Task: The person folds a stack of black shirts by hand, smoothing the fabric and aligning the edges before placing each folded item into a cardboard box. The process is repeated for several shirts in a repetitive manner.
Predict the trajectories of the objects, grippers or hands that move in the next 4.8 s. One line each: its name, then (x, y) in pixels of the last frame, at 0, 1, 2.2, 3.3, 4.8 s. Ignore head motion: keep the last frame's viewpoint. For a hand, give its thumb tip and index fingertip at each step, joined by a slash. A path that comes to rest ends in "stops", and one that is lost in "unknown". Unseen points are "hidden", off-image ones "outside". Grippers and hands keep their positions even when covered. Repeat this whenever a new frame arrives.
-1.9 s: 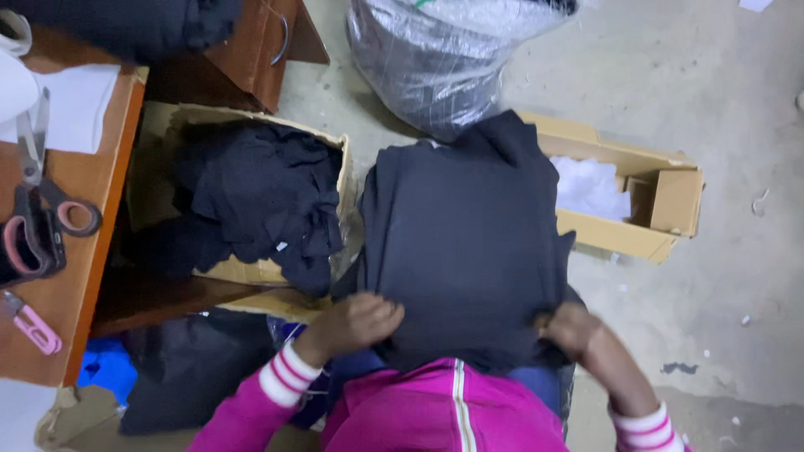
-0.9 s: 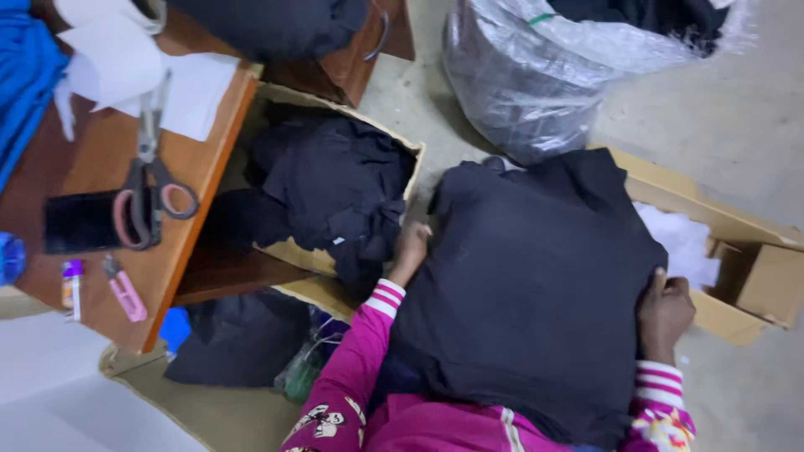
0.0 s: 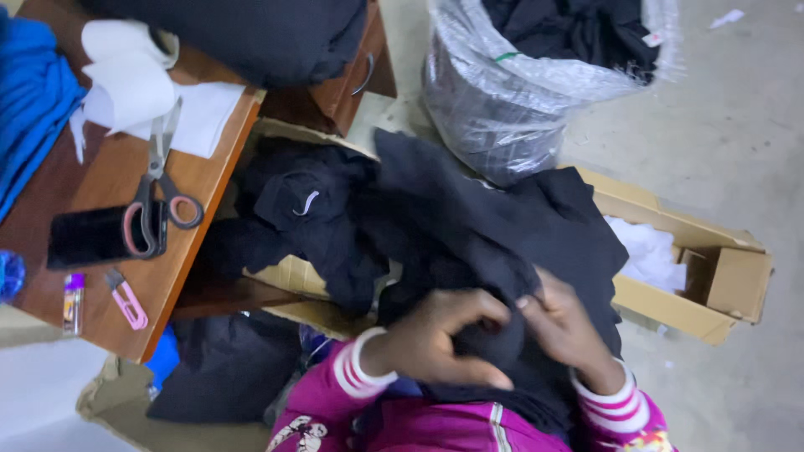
black polo shirt with white and red tag: (452, 245) (489, 265) (487, 277) (485, 272) (510, 242)
left hand: (504, 391)/(505, 334) (514, 324)/(511, 318) (525, 374)/(524, 352) (513, 353)/(516, 350) (523, 296)/(512, 268)
right hand: (521, 309)/(509, 314) (554, 332)/(539, 320) (550, 373)/(545, 370) (525, 354)/(517, 334) (585, 297)/(607, 287)

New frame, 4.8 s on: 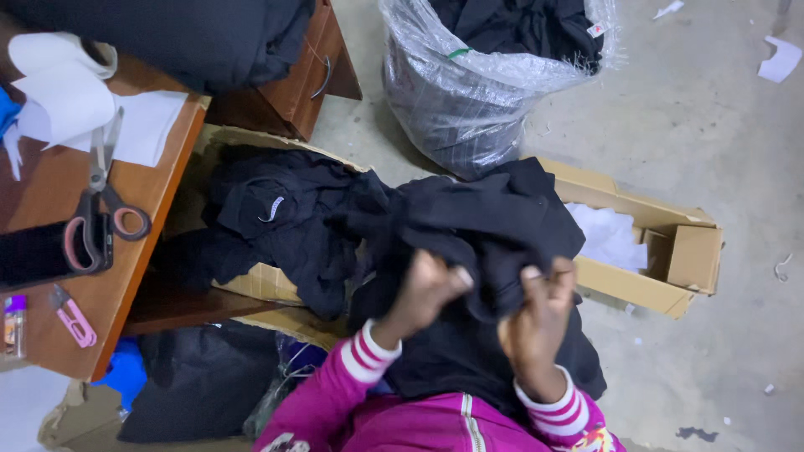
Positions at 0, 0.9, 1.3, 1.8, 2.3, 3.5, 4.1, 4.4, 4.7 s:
black polo shirt with white and red tag: (465, 232) (478, 258) (481, 266) (486, 247) (471, 254) (534, 117) (477, 276) (474, 286) (466, 274)
left hand: (473, 283)/(463, 257) (426, 285)/(440, 270) (406, 274)/(408, 271) (389, 277)/(397, 269) (328, 284)/(330, 278) (310, 79)/(329, 74) (399, 343)/(409, 322) (407, 358)/(419, 356) (393, 340)/(406, 313)
right hand: (533, 279)/(554, 268) (498, 356)/(506, 385) (549, 297)/(534, 286) (560, 309)/(566, 300) (543, 290)/(534, 285) unknown

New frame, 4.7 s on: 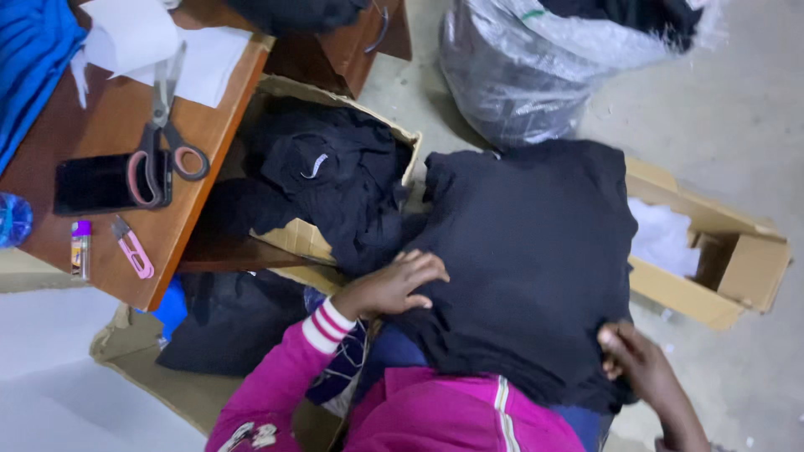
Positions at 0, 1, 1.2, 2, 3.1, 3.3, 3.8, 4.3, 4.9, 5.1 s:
black polo shirt with white and red tag: (528, 257) (605, 174) stops
black polo shirt with purple lettering: (364, 232) (367, 219) (363, 197) (594, 215) (612, 252) (606, 256) (563, 261) (561, 254) (566, 251) (559, 250)
left hand: (433, 313)/(450, 288) (356, 200)/(347, 216) (354, 170)/(349, 165) (441, 257)/(419, 264) (547, 252)/(541, 243) (552, 273)/(546, 268) (536, 297)/(534, 286) (538, 288)/(529, 288) (525, 310)/(507, 314) (523, 314)/(514, 305)
right hand: (611, 340)/(600, 345) (577, 290)/(580, 302) (570, 286)/(565, 295) (624, 228)/(610, 236) (616, 297)/(595, 266) (592, 313)/(568, 300) (557, 317)/(545, 298) (548, 304)/(537, 290) (549, 308)/(550, 299) (536, 301)/(548, 298)

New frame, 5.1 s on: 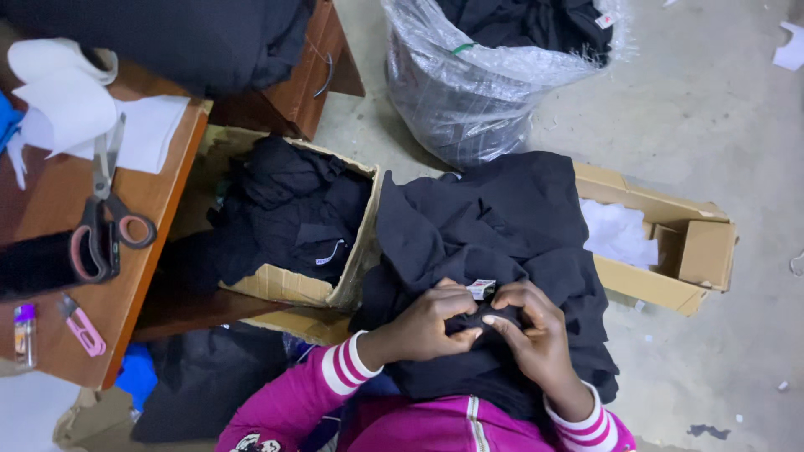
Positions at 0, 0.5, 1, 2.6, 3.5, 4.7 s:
black polo shirt with purple lettering: (484, 276) (483, 281) (483, 281) (542, 35) (490, 278) (483, 262)
left hand: (479, 336)/(469, 328) (474, 368)/(455, 354) (417, 308)/(427, 296) (320, 8)/outside (434, 337)/(441, 328) (407, 211)/(400, 206)
right hand: (487, 321)/(499, 316) (511, 369)/(510, 354) (546, 373)/(537, 354) unknown

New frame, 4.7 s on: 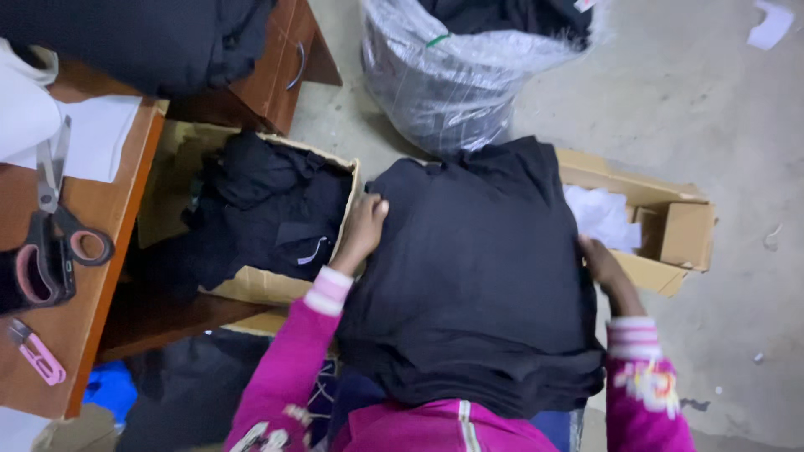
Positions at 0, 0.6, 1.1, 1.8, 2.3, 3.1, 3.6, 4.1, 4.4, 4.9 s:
black polo shirt with purple lettering: (471, 257) (466, 257) (469, 287) (456, 261) (456, 261) hidden hidden hidden hidden hidden
black polo shirt with white and blue label: (298, 232) (298, 232) (298, 232) (294, 238) (335, 177) (488, 258) (485, 269) (479, 267) stops
left hand: (390, 209)/(383, 204) (435, 249)/(433, 219) (362, 297)/(361, 307) (278, 245)/(279, 234) (289, 223)/(269, 186) (445, 336)/(465, 328) (455, 368)/(456, 353) (459, 354)/(458, 356) (467, 360)/(464, 359) (460, 345)/(457, 348)
right hand: (567, 234)/(574, 243) (562, 252)/(571, 228) (572, 306)/(583, 296) (554, 286)/(530, 277) (475, 292)/(471, 262) (550, 392)/(521, 372) (543, 389)/(514, 372) (488, 382)/(472, 370) (483, 376)/(478, 362) (473, 359)/(473, 346)

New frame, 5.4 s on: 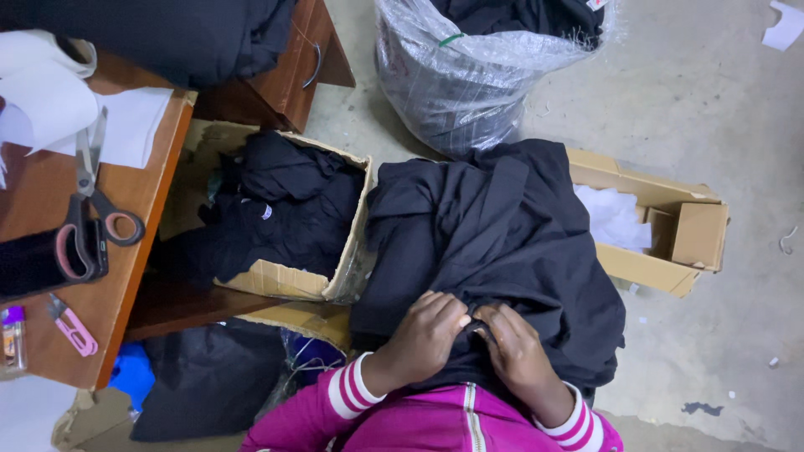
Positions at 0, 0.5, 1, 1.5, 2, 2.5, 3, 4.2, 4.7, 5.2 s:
black polo shirt with white and blue label: (487, 257) (483, 255) (487, 260) (493, 267) (500, 275) (499, 283) (463, 263) (533, 119) (486, 242) (489, 265)
left hand: (467, 324)/(462, 333) (465, 339)/(458, 342) (479, 345)/(469, 335) (496, 401)/(510, 414) (429, 317)/(416, 319) (409, 328)/(409, 324) (286, 267)/(298, 261) (338, 104)/(359, 104) (368, 292)/(379, 284) (388, 346)/(402, 340)
right hand: (482, 336)/(477, 323) (484, 341)/(474, 331) (483, 345)/(489, 339) (496, 330)/(524, 360) (512, 356)/(513, 371) (486, 382)/(494, 381) (537, 337)/(543, 324) (787, 149)/(744, 146) (603, 345)/(600, 319) (569, 376)/(562, 369)

